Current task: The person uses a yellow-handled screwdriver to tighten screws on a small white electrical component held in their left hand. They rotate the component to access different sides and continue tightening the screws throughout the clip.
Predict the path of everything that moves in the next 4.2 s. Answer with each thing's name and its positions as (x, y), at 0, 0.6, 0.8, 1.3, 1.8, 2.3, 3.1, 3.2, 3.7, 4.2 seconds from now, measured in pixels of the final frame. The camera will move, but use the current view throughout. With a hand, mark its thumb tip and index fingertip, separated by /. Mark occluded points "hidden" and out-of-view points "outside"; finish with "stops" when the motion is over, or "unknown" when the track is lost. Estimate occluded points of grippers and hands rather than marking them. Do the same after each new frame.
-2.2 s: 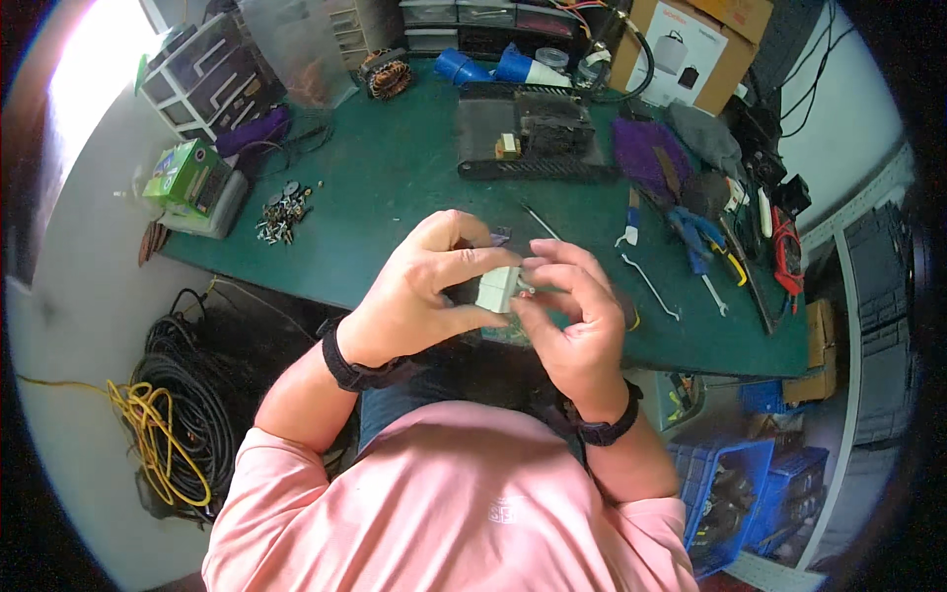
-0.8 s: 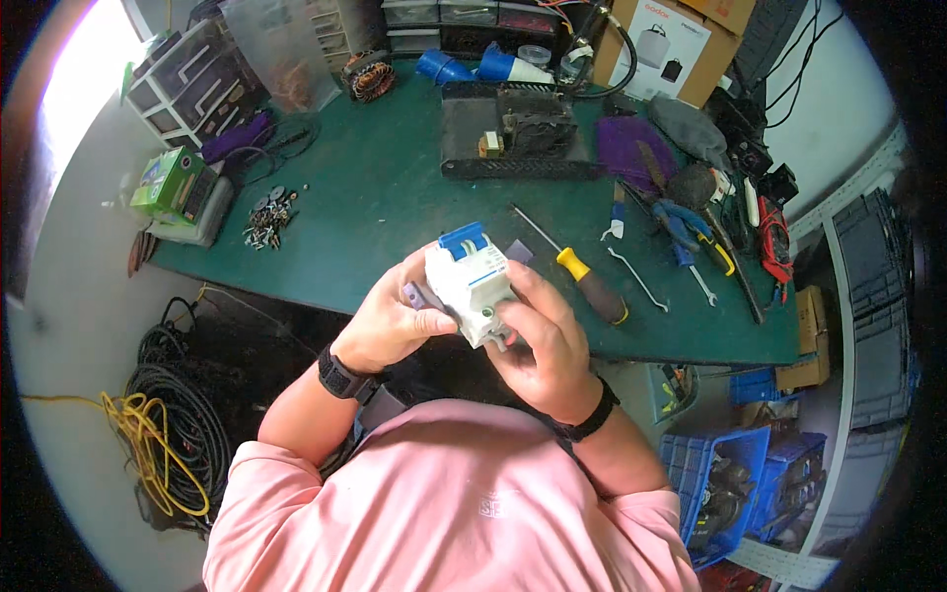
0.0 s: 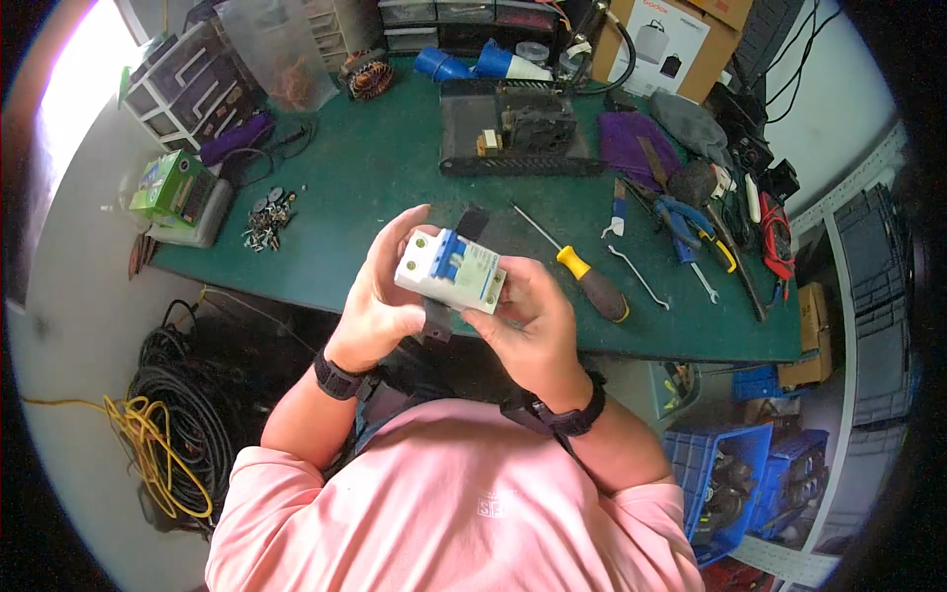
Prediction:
white and blue circuit breaker with black bracket: (450, 271) (420, 270) (420, 269) (381, 250) (315, 241) (364, 240) (377, 244) stops
yellow and gray handled screwdriver: (577, 268) (577, 268) (577, 268) (577, 266) (600, 247) (556, 298) (518, 301) (514, 296) (511, 285) (514, 264)
left hand: (429, 315)/(424, 216) (365, 244)/(423, 230) (370, 243)/(426, 233) (345, 222)/(396, 223) (310, 235)/(350, 221) (315, 211)/(373, 214) (327, 214)/(377, 214) (332, 214)/(382, 217) (341, 215)/(382, 217) (341, 212)/(380, 217)
right hand: (466, 313)/(488, 264) (429, 313)/(449, 273) (432, 312)/(447, 273) (583, 298)/(596, 261) (617, 276)/(628, 248) (583, 329)/(613, 284) (554, 348)/(564, 289) (544, 339)/(559, 270) (532, 329)/(559, 251) (550, 285)/(567, 219)

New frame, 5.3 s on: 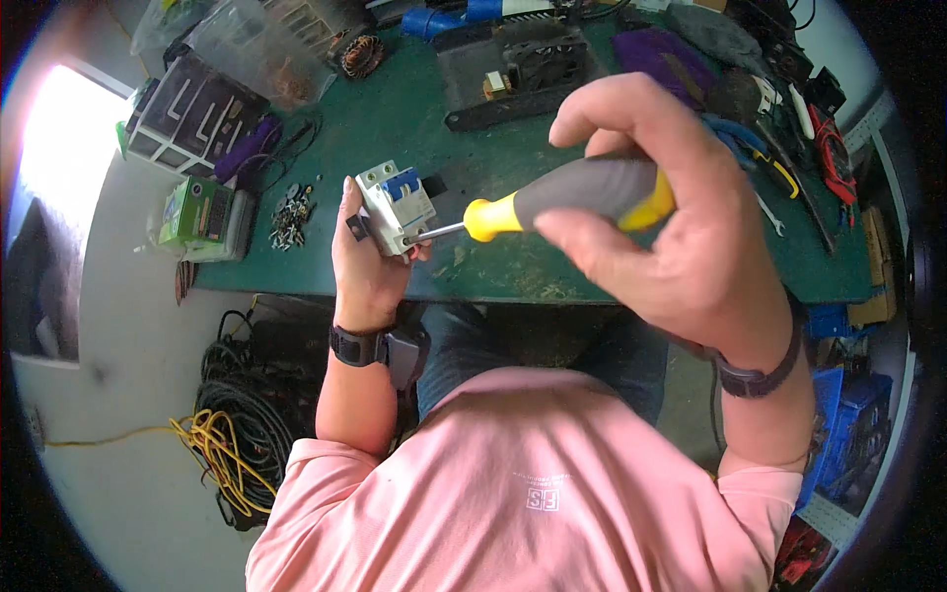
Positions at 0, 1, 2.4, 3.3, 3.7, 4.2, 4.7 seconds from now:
white and blue circuit breaker with black bracket: (395, 207) (403, 211) (413, 215) stops
yellow and gray handled screwdriver: (515, 212) (504, 218) (520, 220) (506, 233) (492, 240) (510, 216) (504, 241)
left hand: (344, 181)/(390, 180) (358, 181)/(400, 181) (369, 184)/(411, 186) (370, 185)/(410, 189) (366, 186)/(408, 188) stops
right hand: (555, 212)/(570, 122) (576, 238)/(556, 160) (577, 230)/(575, 166) (563, 251)/(556, 179) (557, 244)/(549, 189) (554, 245)/(557, 157) (556, 252)/(561, 191)

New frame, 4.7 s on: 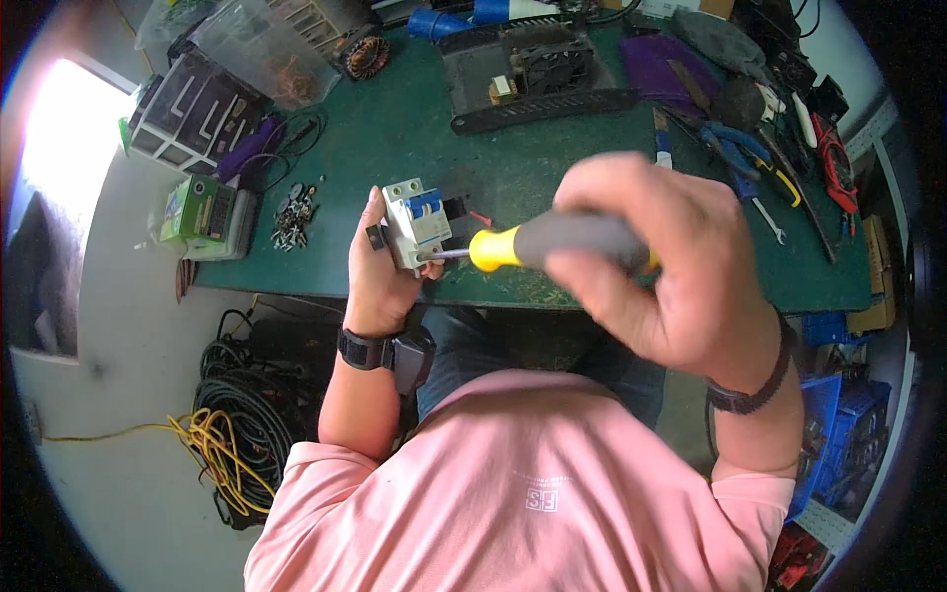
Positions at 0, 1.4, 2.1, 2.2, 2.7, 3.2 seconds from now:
white and blue circuit breaker with black bracket: (416, 223) (414, 220) (397, 221) (397, 222) (399, 224) (392, 164)
yellow and gray handled screwdriver: (515, 247) (516, 269) (554, 256) (550, 257) (538, 244) (567, 220)
left hand: (369, 189)/(410, 193) (364, 186)/(407, 187) (351, 187)/(401, 200) (351, 187)/(402, 199) (344, 196)/(392, 192) (352, 122)/(388, 139)
right hand: (565, 259)/(572, 199) (583, 316)/(578, 262) (621, 303)/(641, 237) (618, 301)/(636, 236) (600, 271)/(614, 200) (618, 238)/(628, 202)

